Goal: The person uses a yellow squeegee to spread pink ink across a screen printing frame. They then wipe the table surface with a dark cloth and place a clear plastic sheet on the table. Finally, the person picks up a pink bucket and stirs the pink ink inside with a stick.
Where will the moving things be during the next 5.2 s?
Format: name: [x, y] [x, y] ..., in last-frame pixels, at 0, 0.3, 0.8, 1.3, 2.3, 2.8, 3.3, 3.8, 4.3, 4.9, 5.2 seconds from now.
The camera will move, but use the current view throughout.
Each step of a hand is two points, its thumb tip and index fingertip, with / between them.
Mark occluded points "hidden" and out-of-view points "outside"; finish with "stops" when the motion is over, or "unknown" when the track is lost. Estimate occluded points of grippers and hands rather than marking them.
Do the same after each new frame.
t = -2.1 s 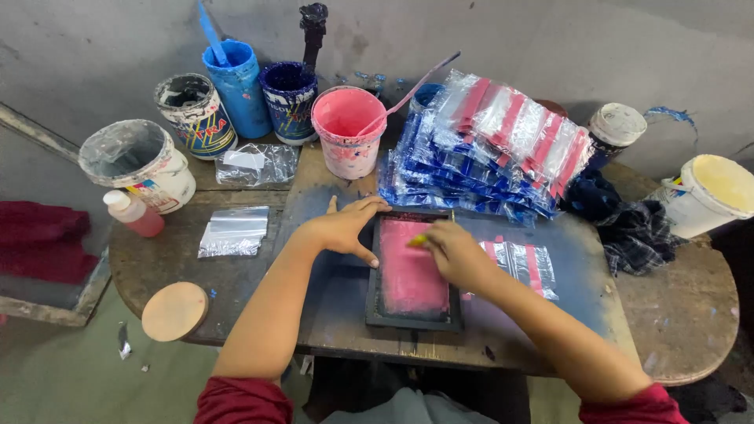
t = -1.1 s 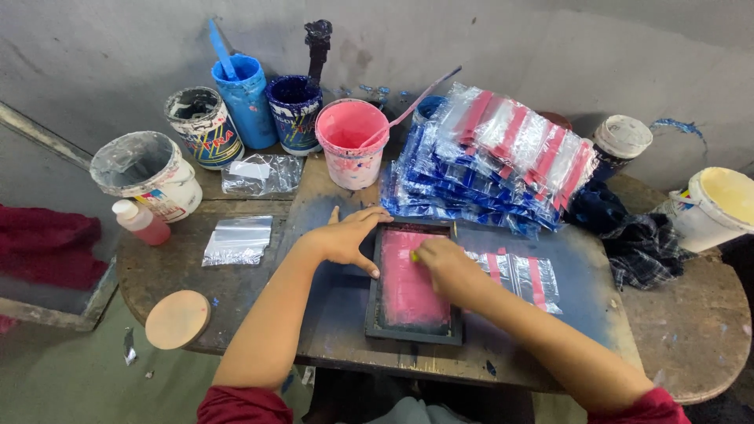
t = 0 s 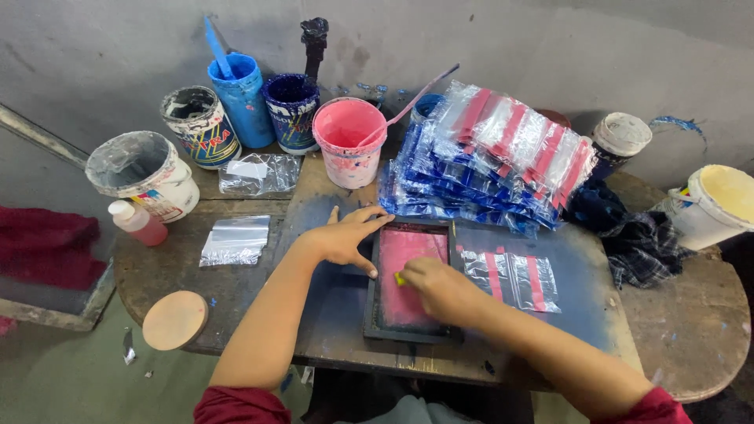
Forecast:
yellow squeegee: [401, 279] [404, 302] [390, 246] [397, 297] [424, 256] [421, 264] [428, 305] [428, 241] [430, 309] [410, 222] [413, 219]
left hand: [381, 280]/[390, 218] [381, 280]/[391, 218] [380, 279]/[392, 217] [380, 280]/[392, 217] [381, 280]/[390, 218] [381, 279]/[391, 219] [376, 278]/[393, 217] [383, 280]/[392, 217] [382, 280]/[392, 218] [384, 243]/[360, 252] [384, 243]/[361, 257]
right hand: [419, 283]/[402, 278] [415, 304]/[404, 300] [406, 250]/[394, 249] [416, 298]/[399, 299] [439, 262]/[431, 259] [430, 269]/[421, 267] [445, 308]/[424, 310] [433, 243]/[431, 244] [443, 316]/[432, 313] [411, 214]/[408, 210] [447, 213]/[445, 206]

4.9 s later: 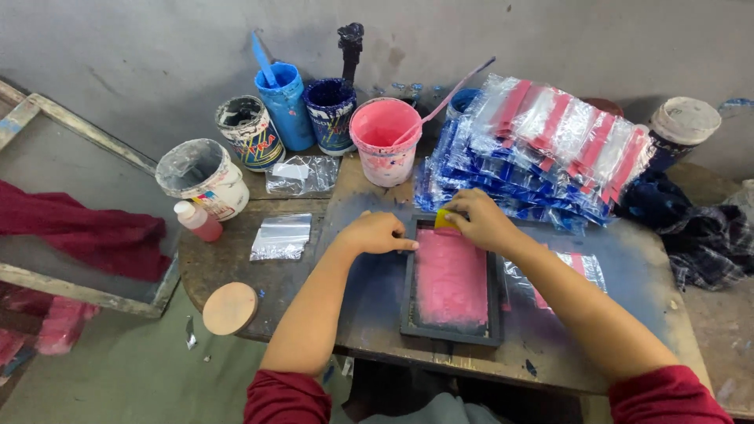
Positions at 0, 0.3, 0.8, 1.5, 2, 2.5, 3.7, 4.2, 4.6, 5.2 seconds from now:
yellow squeegee: [445, 220] [449, 218] [449, 218] [449, 218] [446, 210] [439, 206] [350, 184] stops
small black screen printing frame with pink ink: [452, 279] [452, 279] [452, 279] [447, 274] [451, 271] [442, 267] [348, 237] [349, 228] stops
clear plastic strip with pink stripes: [518, 281] [518, 281] [518, 281] [518, 281] [518, 281] [518, 281] [518, 281] [518, 281] [535, 288] [545, 278]
left hand: [420, 242]/[396, 250] [419, 242]/[397, 255] [418, 244]/[394, 251] [415, 237]/[390, 243] [417, 236]/[393, 245] [412, 230]/[388, 239] [328, 205]/[304, 210] [380, 212]/[378, 209] [416, 252]/[413, 244] [425, 230]/[417, 235]
right hand: [446, 213]/[443, 209] [484, 211]/[482, 204] [512, 256]/[516, 251] [511, 260]/[515, 252] [511, 260]/[514, 252] [512, 259]/[513, 252] [508, 262]/[509, 250] [515, 250]/[514, 249] [587, 249]/[578, 245] [607, 254]/[598, 252]

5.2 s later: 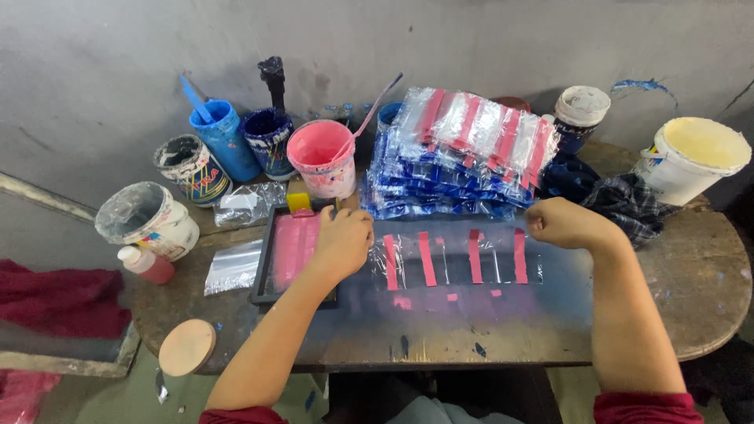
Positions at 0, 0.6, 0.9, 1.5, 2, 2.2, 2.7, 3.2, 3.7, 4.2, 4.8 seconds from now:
clear plastic strip with pink stripes: [455, 258] [499, 146] [511, 174] [522, 181] [536, 195] [545, 192] [506, 126] [502, 132] [493, 126] stops
dark plaid cloth: [629, 205] [629, 205] [629, 205] [629, 205] [629, 205] [629, 205] [629, 205] [629, 205] [629, 205] [615, 214] [535, 249]
left hand: [373, 237]/[366, 243] [412, 111]/[417, 109] [446, 90]/[449, 77] [449, 218]/[433, 216] [454, 233]/[446, 229] [449, 214]/[445, 219] [435, 85]/[438, 90] [440, 82]/[444, 82] [416, 165]/[442, 139] [385, 249]/[384, 252] [375, 242]/[381, 237]
right hand: [537, 233]/[532, 232] [609, 145]/[596, 157] [589, 132]/[584, 140] [597, 143]/[586, 148] [626, 166]/[619, 163] [643, 165]/[632, 166] [582, 139]/[583, 130] [577, 143]/[575, 132] [650, 198]/[626, 180] [628, 243]/[638, 221] [521, 246]/[496, 217]

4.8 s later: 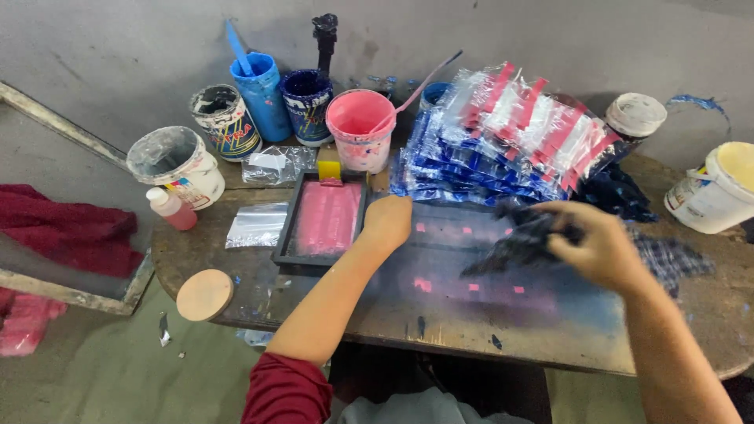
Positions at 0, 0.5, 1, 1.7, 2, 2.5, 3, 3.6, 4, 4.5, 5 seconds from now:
dark plaid cloth: [577, 245] [540, 240] [534, 231] [539, 232] [540, 233] [539, 232] [540, 229] [537, 244] [538, 247] [535, 245] [533, 242]
left hand: [400, 219]/[405, 215] [398, 219]/[400, 217] [400, 218]/[400, 227] stops
right hand: [556, 242]/[534, 210] [437, 215]/[435, 215] [417, 241]/[423, 218] [440, 239]/[431, 245] [436, 221]/[425, 223] [435, 223]/[424, 227] [444, 243]/[431, 246] [440, 291]/[431, 301] [430, 290]/[426, 299] [434, 295]/[427, 305] [437, 310]/[431, 320]

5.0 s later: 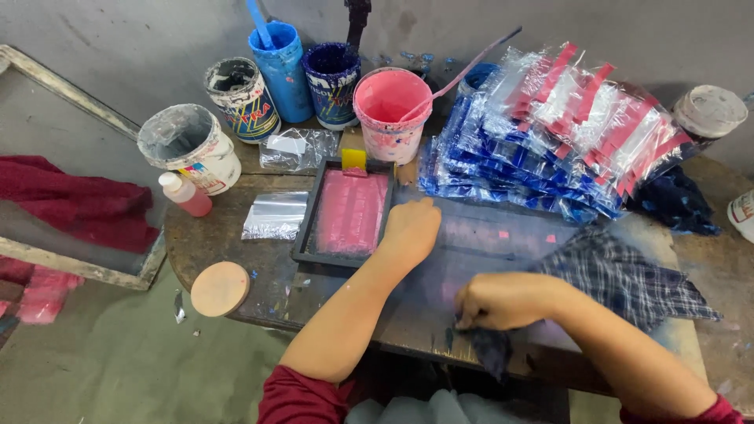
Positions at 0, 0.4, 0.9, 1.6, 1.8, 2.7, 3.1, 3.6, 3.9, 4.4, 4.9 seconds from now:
dark plaid cloth: [603, 278] [602, 279] [604, 279] [606, 274] [628, 268] [623, 269] [623, 268] [620, 279] stops
left hand: [421, 227]/[426, 231] [421, 224]/[427, 228] [422, 225]/[428, 230] [436, 240]/[453, 229] [458, 246]/[477, 234] [469, 242]/[479, 233] [466, 245]/[479, 231] [466, 246]/[478, 229] [467, 246]/[479, 232] [469, 243]/[481, 230] [467, 250]/[477, 230]
right hand: [467, 326]/[460, 337] [460, 292]/[459, 299] [469, 325]/[465, 336] [549, 228]/[531, 237] [517, 254]/[510, 246] [520, 244]/[502, 240] [516, 236]/[502, 236] [540, 328]/[509, 310] [534, 310]/[515, 309] [532, 294]/[511, 290] [543, 330]/[512, 313]

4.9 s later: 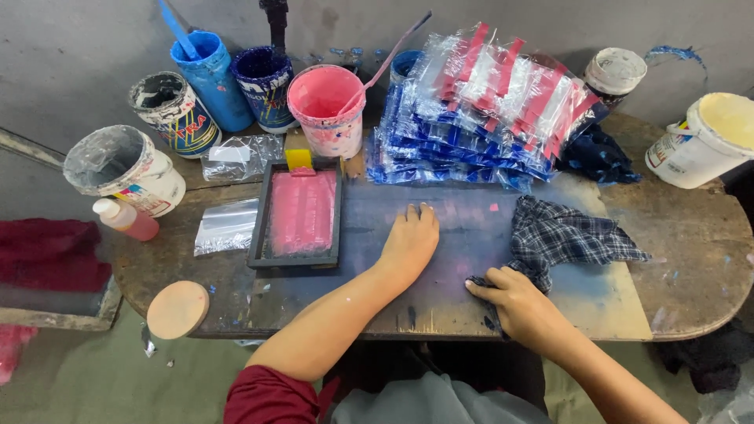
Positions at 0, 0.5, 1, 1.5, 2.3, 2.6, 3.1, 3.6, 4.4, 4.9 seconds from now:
dark plaid cloth: [557, 236] [559, 234] [561, 237] [560, 235] [582, 216] [583, 215] [580, 217] [584, 213] [579, 232] [578, 229]
left hand: [422, 232]/[428, 212] [421, 227]/[430, 212] [420, 227]/[430, 212] [423, 228]/[430, 213] [461, 246]/[463, 227] [466, 258]/[469, 241] stops
right hand: [498, 294]/[469, 283] [477, 264]/[458, 265] [496, 289]/[477, 286] [492, 279]/[471, 274] [520, 207]/[500, 210] [516, 205]/[498, 208] [524, 245]/[501, 243] [507, 203]/[490, 205] [541, 292]/[512, 277] [526, 275]/[502, 267]

